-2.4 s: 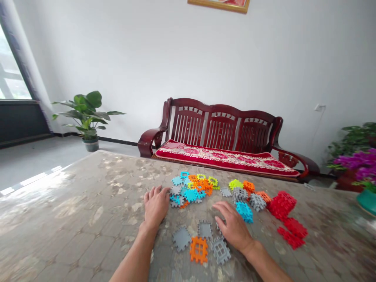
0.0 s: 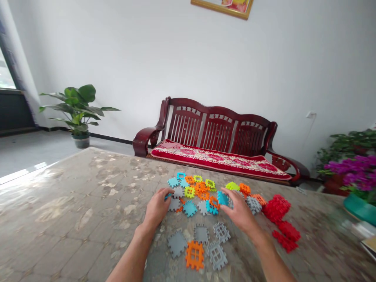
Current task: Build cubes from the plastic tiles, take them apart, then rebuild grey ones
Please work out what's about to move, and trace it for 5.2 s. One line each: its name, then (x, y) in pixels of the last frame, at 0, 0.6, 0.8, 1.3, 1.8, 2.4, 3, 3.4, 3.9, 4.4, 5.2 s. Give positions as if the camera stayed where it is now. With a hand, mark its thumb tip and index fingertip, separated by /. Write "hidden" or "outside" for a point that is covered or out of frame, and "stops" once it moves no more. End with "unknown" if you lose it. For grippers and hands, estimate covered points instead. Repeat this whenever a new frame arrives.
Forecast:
solid blue tile: (223, 198) (240, 210) (240, 210) (240, 210) (240, 210) hidden hidden hidden hidden hidden hidden
blue window tile: (212, 208) (212, 208) (212, 208) (210, 205) (209, 206) (241, 208) stops
orange frame tile: (214, 202) (214, 202) (214, 202) (214, 202) (214, 202) (214, 202) (213, 203) (212, 200) (210, 204) (233, 185) (245, 187)
right hand: (224, 205)/(221, 189) (243, 212)/(237, 199) (229, 210)/(221, 201) (215, 212)/(209, 200) (212, 213)/(208, 202) (246, 215)/(238, 201) (217, 210)/(210, 200) (215, 202)/(210, 197) (211, 212)/(206, 200) (233, 190)/(230, 178) (246, 190)/(243, 180)

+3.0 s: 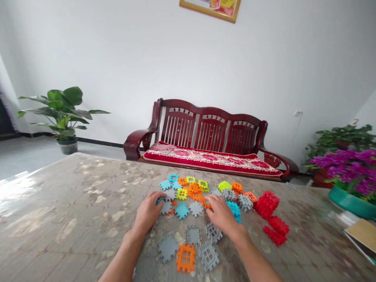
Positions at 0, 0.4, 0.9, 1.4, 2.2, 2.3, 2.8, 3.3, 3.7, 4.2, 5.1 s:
orange frame tile: (206, 203) (205, 200) (203, 204) (225, 184) (237, 185) stops
orange frame tile: hidden hidden hidden (196, 195) (196, 195) (196, 195) (196, 195) (195, 195) (193, 193) (198, 197) (200, 202)
right hand: (210, 210)/(203, 200) (208, 202)/(203, 197) (204, 212)/(200, 200) (225, 190)/(222, 177) (239, 188)/(236, 179) (240, 186)/(235, 178) (205, 195)/(198, 190) (196, 201)/(193, 191) (195, 198)/(193, 192) (200, 200)/(194, 196) (203, 209)/(198, 197)

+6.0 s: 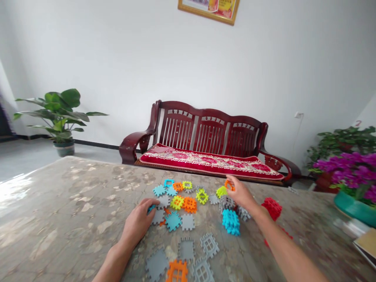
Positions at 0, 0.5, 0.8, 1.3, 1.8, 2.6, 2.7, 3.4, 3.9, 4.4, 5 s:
orange frame tile: (230, 185) (235, 189) (236, 191) (239, 192) stops
orange frame tile: (190, 204) (190, 204) (190, 204) (190, 204) (190, 204) (190, 204) (190, 204) (192, 206) (206, 224) (214, 240) (222, 239)
orange frame tile: (190, 208) (190, 208) (190, 208) (190, 208) (190, 208) (190, 208) (190, 208) (190, 212) (198, 220) (206, 240) (198, 233)
blue frame tile: (152, 208) (152, 207) (152, 207) (150, 207) (149, 210) (147, 216) stops
left hand: (152, 209)/(159, 205) (152, 210)/(158, 205) (152, 210)/(158, 205) (154, 207)/(158, 202) (167, 211)/(173, 203) (187, 212)/(189, 197) (188, 214)/(187, 198) (189, 215)/(191, 200) (209, 220)/(204, 222) (216, 246)/(218, 238) (203, 227)/(198, 216)
right hand: (229, 190)/(225, 176) (241, 193)/(232, 179) (236, 193)/(229, 182) (235, 241)/(229, 246) (232, 246)/(226, 253) (231, 246)/(223, 252) (231, 246)/(223, 251) (230, 246)/(222, 251) (228, 241)/(220, 231) (223, 240)/(216, 236) (229, 237)/(223, 236)

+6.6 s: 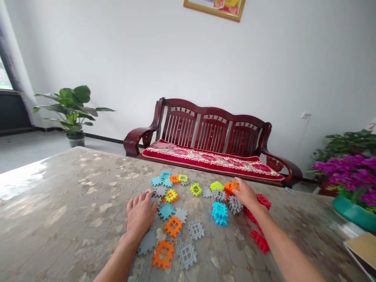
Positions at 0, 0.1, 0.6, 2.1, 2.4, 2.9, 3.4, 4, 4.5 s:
orange frame tile: (173, 226) (173, 226) (173, 226) (178, 232) (196, 200) (229, 185) stops
right hand: (235, 190)/(233, 179) (234, 189)/(232, 178) (232, 186)/(230, 177) (183, 241)/(175, 227) (199, 207)/(194, 194) (232, 187)/(230, 179) (230, 184)/(229, 178) (162, 279)/(157, 253) (166, 266)/(160, 239)

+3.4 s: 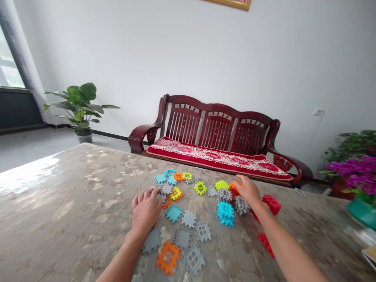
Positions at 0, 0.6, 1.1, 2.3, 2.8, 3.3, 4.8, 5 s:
orange window tile: (168, 257) (167, 261) (171, 253) (192, 223) (189, 228) (189, 233) (237, 182) (235, 182)
right hand: (236, 183)/(235, 177) (167, 279)/(162, 252) (171, 266)/(165, 238) (196, 232)/(188, 214) (189, 235)/(182, 224) (195, 238)/(183, 229) (234, 184)/(236, 174) (234, 185)/(234, 175)

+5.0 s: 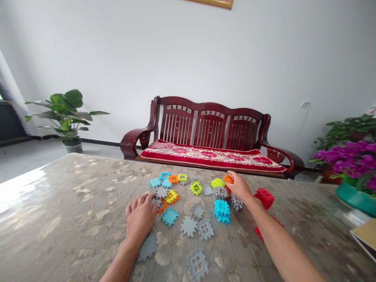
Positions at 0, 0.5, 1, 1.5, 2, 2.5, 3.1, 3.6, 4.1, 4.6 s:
orange window tile: (229, 179) (232, 182) (232, 183) (232, 183) (230, 183) (232, 181) (240, 223) (239, 228) (239, 227) (240, 200)
right hand: (229, 182)/(228, 172) (235, 185)/(232, 174) (208, 218)/(198, 213) (232, 193)/(226, 189) (234, 186)/(233, 184) (236, 181)/(234, 179) (239, 227)/(235, 216) (239, 231)/(235, 222) (240, 231)/(236, 222) (237, 203)/(236, 195)

